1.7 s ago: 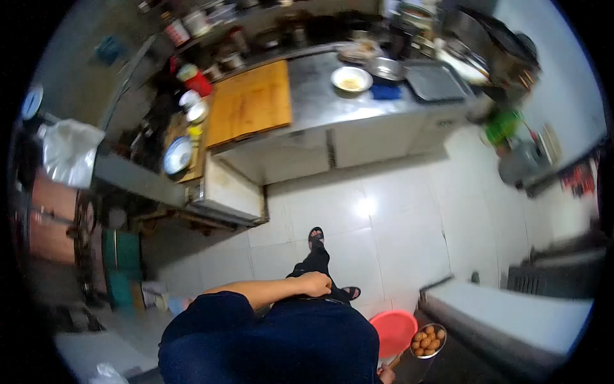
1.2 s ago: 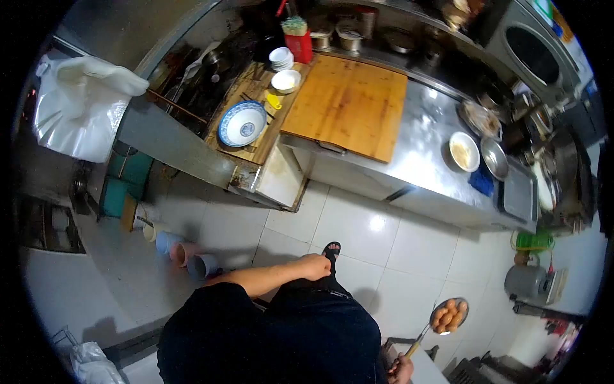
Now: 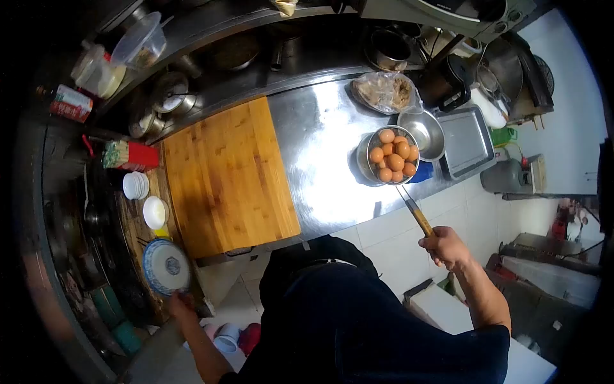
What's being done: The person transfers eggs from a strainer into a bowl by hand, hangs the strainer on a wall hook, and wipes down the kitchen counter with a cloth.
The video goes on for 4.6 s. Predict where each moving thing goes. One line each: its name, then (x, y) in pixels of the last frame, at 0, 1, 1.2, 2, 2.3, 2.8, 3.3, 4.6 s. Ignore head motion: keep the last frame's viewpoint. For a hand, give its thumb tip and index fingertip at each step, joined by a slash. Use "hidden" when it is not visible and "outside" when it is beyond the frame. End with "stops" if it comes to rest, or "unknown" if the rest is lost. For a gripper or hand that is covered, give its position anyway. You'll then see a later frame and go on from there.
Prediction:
wire strainer with wooden handle: (393, 158) (400, 151) (403, 150) (407, 139) (404, 137) stops
blue and white patterned bowl: (167, 267) (264, 187) stops
brown egg: hidden (391, 164) (395, 162) (406, 169) (368, 168) (330, 170) (313, 144) (337, 146)
left hand: (176, 288)/(180, 288) (253, 188)/(247, 183) (341, 184)/(338, 169) (393, 174)/(397, 159) (353, 177)/(366, 160) (319, 179)/(332, 161) (310, 152)/(315, 138) (402, 158)/(398, 137)

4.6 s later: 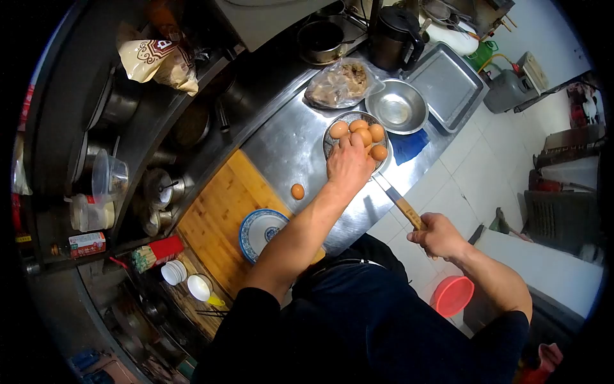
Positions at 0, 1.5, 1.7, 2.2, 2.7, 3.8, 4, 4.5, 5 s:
wire strainer with wooden handle: (357, 144) (347, 150) (346, 150) (346, 149) (351, 148) (354, 149) (348, 150) (339, 158) (349, 156)
brown egg: (351, 142) (269, 232) (269, 232) (271, 231) hidden (276, 232) stops
brown egg: hidden (327, 132) (326, 134) (325, 132) (331, 130) (307, 173) (282, 200) (256, 234) hidden
left hand: (371, 159)/(357, 143) (275, 236)/(266, 225) (275, 238)/(266, 227) (274, 236)/(267, 227) (282, 214)/(270, 202) (304, 175)/(311, 156) (280, 203)/(286, 182) (260, 234)/(258, 226) (270, 220)/(266, 212)

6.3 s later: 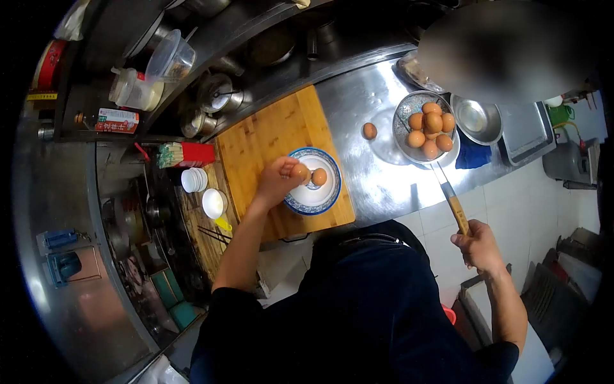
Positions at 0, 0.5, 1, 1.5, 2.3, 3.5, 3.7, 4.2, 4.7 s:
brown egg: (299, 173) (312, 193) hidden hidden (315, 189) stops
brown egg: hidden hidden hidden (418, 117) (399, 146) (309, 164) (308, 165) stops
left hand: (304, 176)/(301, 165) (309, 199)/(309, 190) (354, 172)/(351, 159) (433, 137)/(425, 117) (398, 156)/(398, 123) (310, 165)/(301, 156) (322, 154)/(314, 143) (313, 200)/(309, 189) (315, 193)/(314, 188)

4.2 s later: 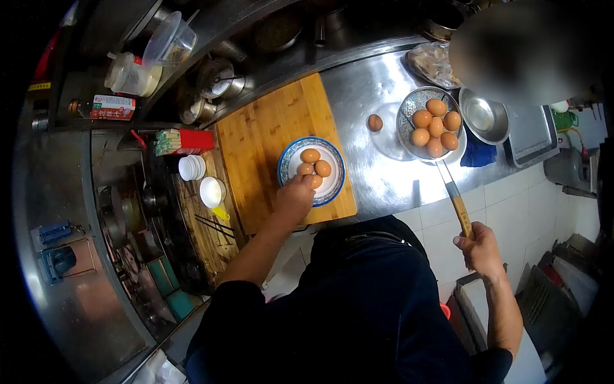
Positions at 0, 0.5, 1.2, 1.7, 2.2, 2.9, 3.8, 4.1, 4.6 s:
wire strainer with wooden handle: (431, 127) (424, 125) (422, 126) (420, 124) (415, 121) (417, 121) (416, 118) (423, 119) (434, 120)
brown egg: (322, 168) (322, 168) (322, 168) (322, 168) (322, 168) (321, 165) (331, 168) (339, 163) (361, 143)
brown egg: (314, 180) (315, 183) (322, 186) (310, 188) (300, 189) hidden hidden hidden hidden
brown egg: (420, 136) (415, 135) (412, 137) (410, 135) (405, 131) (407, 132) (407, 128) (412, 128) (423, 128)
brown egg: (422, 118) (416, 116) (413, 117) (411, 116) (405, 113) (407, 113) (407, 109) (413, 110) (427, 111)
brown egg: (436, 147) (430, 145) (428, 147) (425, 145) (421, 141) (422, 141) (422, 138) (427, 139) (438, 141)
brown egg: (436, 108) (429, 104) (428, 105) (424, 104) (418, 101) (421, 101) (420, 97) (427, 99) (442, 101)
brown egg: (436, 127) (431, 125) (428, 126) (425, 124) (420, 120) (423, 120) (422, 117) (428, 118) (439, 120)
left hand: (314, 193)/(310, 181) (317, 185)/(315, 180) (309, 180)/(327, 168) (304, 190)/(314, 174) (304, 197)/(303, 183) (330, 175)/(319, 166) (333, 176)/(328, 159) (342, 171)/(336, 153) (365, 143)/(367, 137)

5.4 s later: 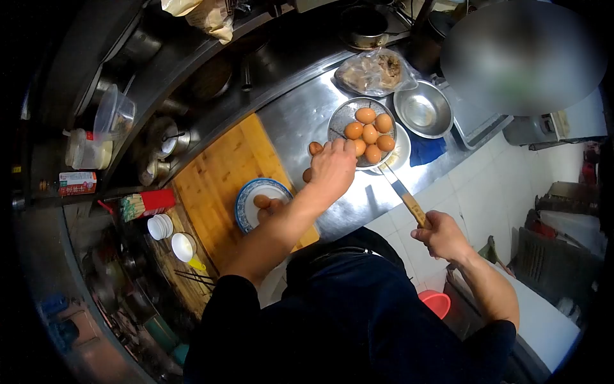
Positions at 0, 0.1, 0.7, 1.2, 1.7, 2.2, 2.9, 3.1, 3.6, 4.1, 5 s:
wire strainer with wooden handle: (364, 135) (361, 136) (358, 134) (343, 133) (340, 138) (345, 139) (347, 134) (342, 133) (331, 140) stops
brown egg: (358, 147) (356, 148) (344, 164) (252, 189) (252, 210) hidden hidden hidden (252, 214) (252, 214) hidden
brown egg: (354, 131) (352, 131) (346, 147) (331, 147) (328, 151) (334, 153) (327, 171) (307, 184) (271, 223) hidden hidden
brown egg: (373, 154) (372, 155) (363, 155) (350, 153) (347, 158) (353, 159) (351, 157) (347, 155) (337, 160) (340, 161) (307, 185)
brown egg: (366, 115) (364, 117) (357, 118) (336, 119) (332, 124) (341, 125) (342, 123) (335, 121) (321, 130) stops
brown egg: (370, 133) (368, 134) (360, 136) (344, 135) (341, 139) (347, 140) (345, 140) (340, 137) (328, 144) (332, 145) (329, 149)
left hand: (354, 162)/(349, 150) (355, 161)/(349, 151) (332, 160)/(346, 166) (246, 195)/(253, 191) (257, 216)/(246, 211) (285, 199)/(274, 186) (320, 179)/(326, 163) (298, 193)/(307, 172) (273, 231)/(269, 217) (297, 212)/(290, 197) (295, 190)/(305, 175)
right hand: (413, 232)/(423, 233) (413, 232)/(423, 233) (412, 230)/(422, 230) (407, 226)/(416, 224) (403, 228)/(412, 227) (408, 230)/(419, 228) (410, 230)/(420, 228) (408, 226)/(419, 224) (402, 227)/(409, 222) (403, 229)/(413, 227) (403, 231)/(412, 227)

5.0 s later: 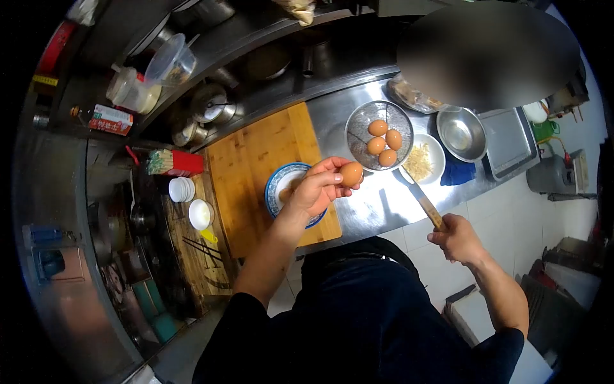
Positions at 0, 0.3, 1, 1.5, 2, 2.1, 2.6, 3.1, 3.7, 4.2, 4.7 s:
wire strainer with wooden handle: (380, 138) (382, 138) (389, 141) (380, 148) (385, 134) (383, 134) (372, 139) (371, 137) (353, 148) (353, 141) (349, 142)
brown egg: (350, 174) (294, 191) hidden hidden hidden hidden (295, 203) (295, 203) (295, 203) hidden hidden
brown egg: (378, 128) (378, 127) (386, 129) (378, 133) (350, 140) (330, 149) (284, 184) stops
brown egg: (376, 146) (378, 144) (383, 146) (380, 145) (378, 143) (376, 142) (365, 148) (363, 147) (349, 158) (305, 183) (295, 192)
left hand: (339, 175)/(350, 164) (292, 197)/(293, 186) (315, 192)/(311, 178) (381, 143)/(378, 134) (346, 152)/(348, 129) (328, 161)/(328, 139) (284, 190)/(278, 179) (315, 184)/(310, 167) (362, 171)/(360, 161) (296, 184)/(306, 180) (301, 200)/(293, 187)
right hand: (429, 236)/(437, 235) (432, 236)/(440, 235) (431, 237)/(440, 240) (429, 245)/(438, 242) (433, 235)/(441, 235) (431, 234)/(440, 234) (426, 233)/(434, 231) (424, 232)/(435, 232) (418, 238)/(430, 234) (419, 231)/(431, 229) (417, 230)/(428, 228)

